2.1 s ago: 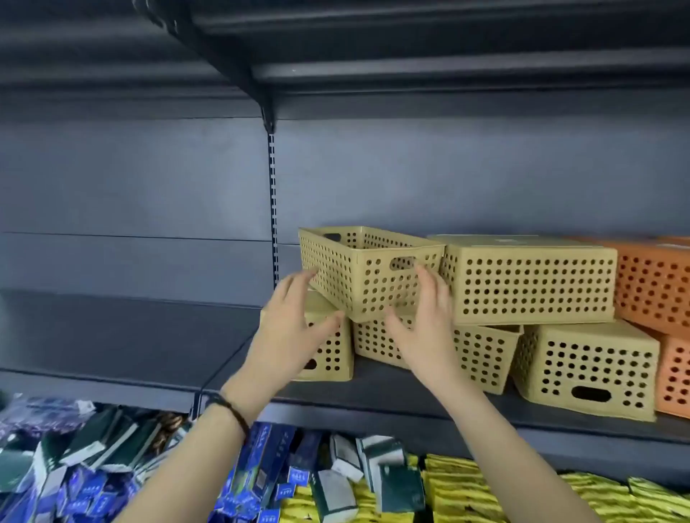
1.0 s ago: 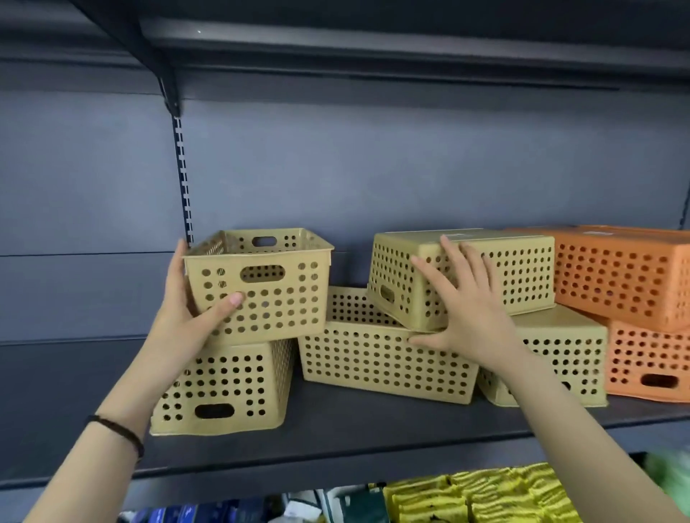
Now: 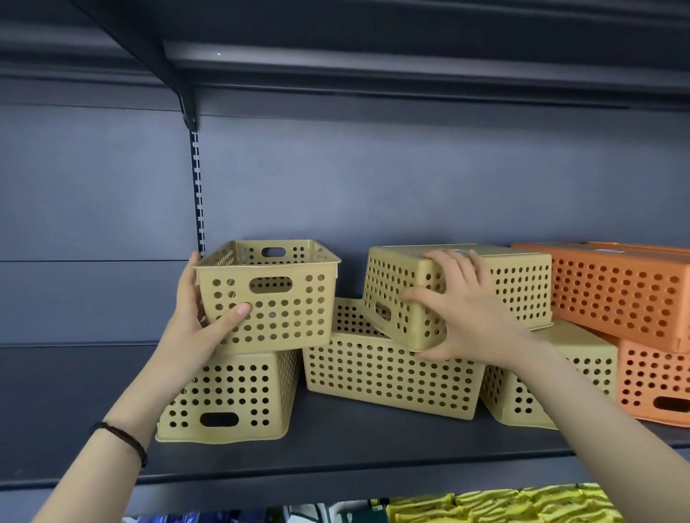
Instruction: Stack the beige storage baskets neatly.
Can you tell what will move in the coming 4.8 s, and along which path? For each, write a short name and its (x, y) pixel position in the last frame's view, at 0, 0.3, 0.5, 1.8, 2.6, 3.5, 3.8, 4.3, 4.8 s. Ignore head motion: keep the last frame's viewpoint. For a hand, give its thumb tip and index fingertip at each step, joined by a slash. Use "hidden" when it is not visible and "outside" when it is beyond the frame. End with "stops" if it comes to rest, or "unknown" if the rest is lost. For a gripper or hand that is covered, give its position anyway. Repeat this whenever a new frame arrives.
beige perforated basket: (268, 297) (268, 297) (269, 294) (266, 301) (263, 303) (253, 304) (253, 303) (263, 302) (262, 302)
beige perforated basket: (457, 294) (426, 212) (396, 122) (276, 208) (259, 213) (252, 247) (253, 246) (262, 247) (260, 247)
beige perforated basket: (390, 364) (390, 364) (390, 364) (390, 364) (390, 364) (390, 364) (400, 353) (391, 356) (396, 368)
left hand: (246, 305)/(194, 248) (246, 303)/(194, 249) (236, 283)/(204, 244) (227, 225)/(201, 190) (234, 242)/(203, 238) (242, 299)/(179, 236) (240, 322)/(221, 285) (249, 319)/(229, 283) (248, 319)/(231, 285)
right hand: (411, 358)/(403, 295) (392, 271)/(407, 206) (362, 185)/(408, 120) (332, 174)/(344, 190) (322, 212)/(292, 221) (318, 260)/(315, 248) (387, 337)/(391, 338) (374, 379)/(360, 359) (429, 353)/(439, 368)

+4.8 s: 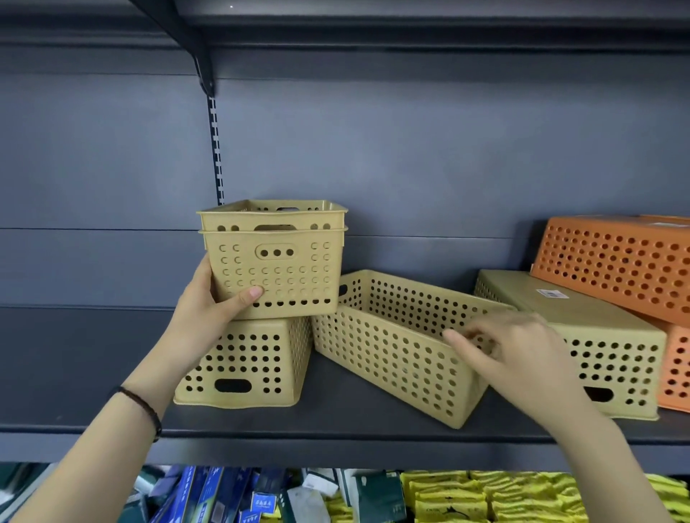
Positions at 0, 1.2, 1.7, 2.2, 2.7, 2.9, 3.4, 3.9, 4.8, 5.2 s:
beige perforated basket: (275, 272) (342, 268) (394, 293) (386, 323) (361, 317) stops
beige perforated basket: (274, 216) (341, 210) (392, 245) (384, 285) (359, 300) stops
beige perforated basket: (408, 343) (376, 360) stops
beige perforated basket: (246, 361) (246, 361) (246, 361) (246, 361) (246, 361) (245, 339) (246, 327) (207, 209) (292, 202) (314, 211)
left hand: (261, 288)/(244, 254) (319, 285)/(295, 240) (367, 321)/(337, 290) (368, 325)/(329, 273) (270, 313)/(270, 306) (246, 362)/(230, 311) (233, 376)/(218, 298) (187, 235)/(198, 246) (278, 212)/(221, 218) (273, 239)/(272, 213)
right hand: (445, 330)/(457, 346) (377, 262)/(406, 211) (427, 294)/(455, 250) (439, 303)/(446, 307) (435, 307)/(442, 286) (433, 308)/(439, 289) (433, 305)/(440, 289) (423, 304)/(434, 287) (297, 239)/(337, 182) (349, 235)/(381, 170)

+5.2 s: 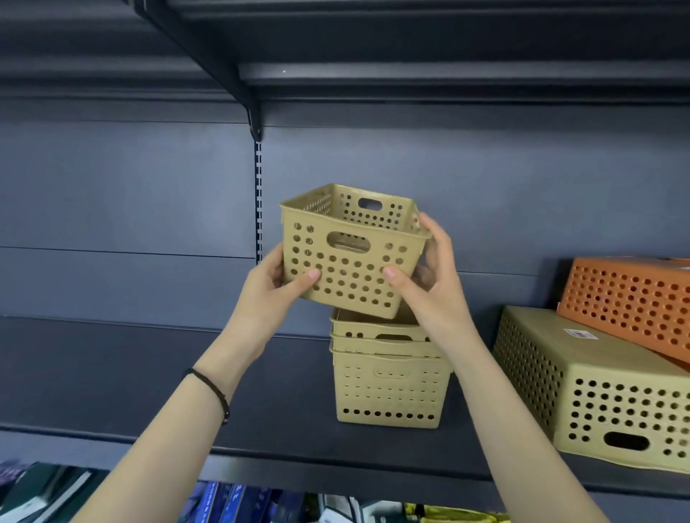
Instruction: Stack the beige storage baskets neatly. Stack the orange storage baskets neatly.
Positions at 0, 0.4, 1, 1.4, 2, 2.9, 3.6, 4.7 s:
beige perforated basket: (355, 250) (391, 271) (397, 277) (394, 285) (393, 300) (362, 297) stops
beige perforated basket: (596, 383) (596, 383) (596, 383) (596, 383) (596, 383) (596, 383) outside outside
left hand: (314, 272)/(314, 248) (346, 294)/(337, 260) (351, 295)/(349, 268) (350, 309)/(347, 290) (365, 316)/(350, 293) (295, 393)/(275, 417) (577, 426)/(559, 378) (585, 425)/(601, 371)
right hand: (384, 271)/(414, 215) (431, 261)/(461, 215) (435, 270)/(459, 232) (427, 298)/(452, 257) (429, 326)/(448, 298) (406, 370)/(420, 330) (657, 427)/(638, 383) (662, 417)/(633, 342)

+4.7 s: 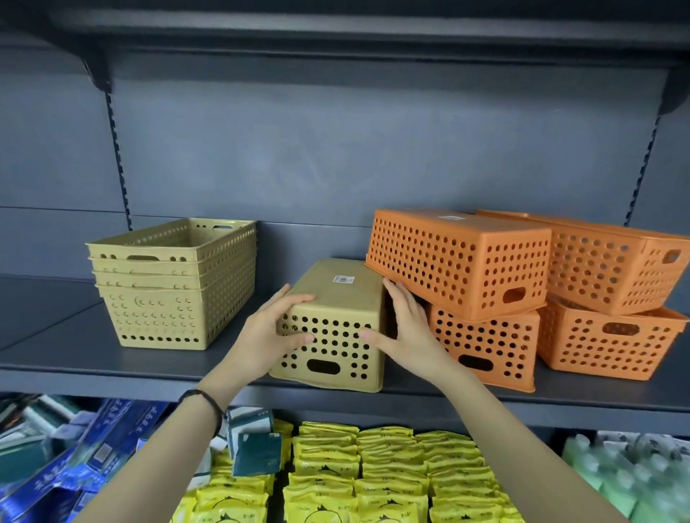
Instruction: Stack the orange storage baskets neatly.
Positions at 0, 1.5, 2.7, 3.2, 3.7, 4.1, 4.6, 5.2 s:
beige perforated basket: (334, 324) (336, 324) (309, 297) (319, 300) (253, 201) (178, 210) (181, 212) (183, 230)
orange perforated basket: (459, 262) (472, 257) stops
left hand: (313, 339)/(318, 295) (319, 368)/(313, 304) (235, 298)/(212, 289) (264, 306)/(254, 276) (164, 220)/(149, 188) (96, 220)/(85, 193) (107, 225)/(93, 201) (110, 241)/(79, 201)
right hand: (358, 329)/(386, 276) (446, 286)/(454, 247) (381, 299)/(379, 290) (367, 298)/(362, 290) (289, 191)/(274, 199) (215, 185)/(188, 200) (205, 184)/(203, 202) (216, 201)/(206, 206)

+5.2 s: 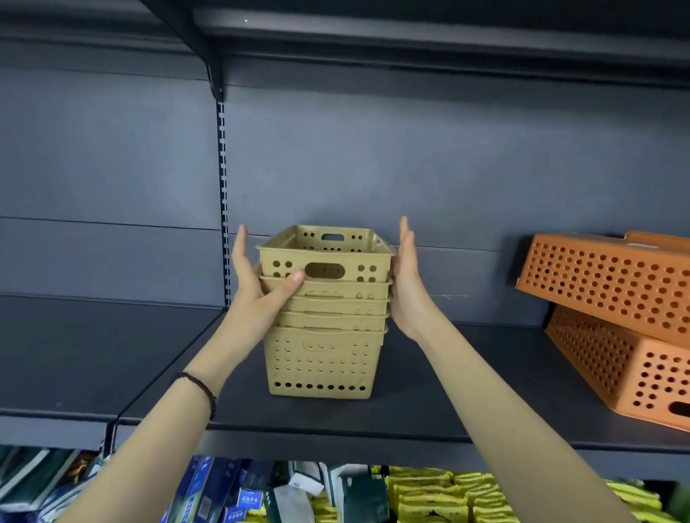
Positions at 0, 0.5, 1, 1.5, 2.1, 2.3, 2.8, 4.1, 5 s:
orange perforated basket: (609, 286) (609, 286) (609, 286) (609, 286) (598, 289) (601, 283) (534, 259) (517, 350) (539, 350)
orange perforated basket: (660, 238) (660, 238) (660, 238) (660, 238) (660, 238) (660, 238) (660, 238) (660, 238) outside
left hand: (301, 273)/(258, 225) (308, 283)/(284, 247) (441, 359)/(429, 349) (603, 388)/(594, 348) outside/(666, 328) (675, 340)/(639, 308) (597, 310)/(579, 324) (525, 325)/(537, 334) (596, 332)/(540, 313)
right hand: (405, 227)/(372, 231) (384, 244)/(363, 245) (484, 353)/(475, 332) outside outside outside outside (658, 351)/(636, 350) outside

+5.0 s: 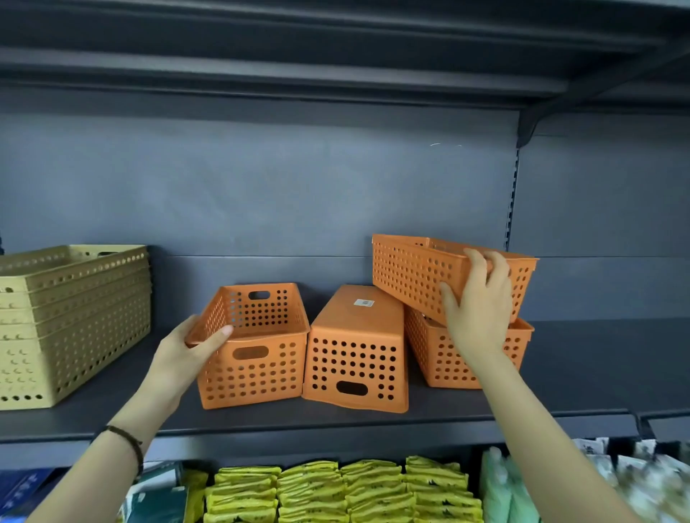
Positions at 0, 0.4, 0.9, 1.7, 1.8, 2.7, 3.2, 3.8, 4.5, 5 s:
orange perforated basket: (251, 345) (252, 346) (249, 364) (238, 373) (235, 375) (242, 372) stops
orange perforated basket: (447, 280) (422, 275) (276, 276) (244, 294) (244, 295) (249, 298) (247, 308) (247, 307) (238, 310) (240, 309)
orange perforated basket: (357, 347) (357, 347) (357, 347) (357, 347) (357, 347) (357, 347) (357, 347) (356, 345) (363, 330) (347, 264)
left hand: (232, 323)/(213, 310) (236, 348)/(216, 313) (233, 352)/(202, 318) (221, 334)/(203, 310) (215, 326)/(199, 306) (210, 326)/(210, 303) (234, 341)/(204, 297) (219, 343)/(200, 326) (211, 347)/(192, 327) (218, 345)/(197, 308)
right hand: (446, 286)/(470, 252) (394, 271)/(416, 240) (251, 278)/(266, 241) (198, 283)/(195, 273) (199, 287)/(194, 273) (258, 322)/(288, 273) (267, 331)/(272, 300) (328, 388)/(339, 322) (355, 360)/(364, 292) (347, 264)/(399, 248)

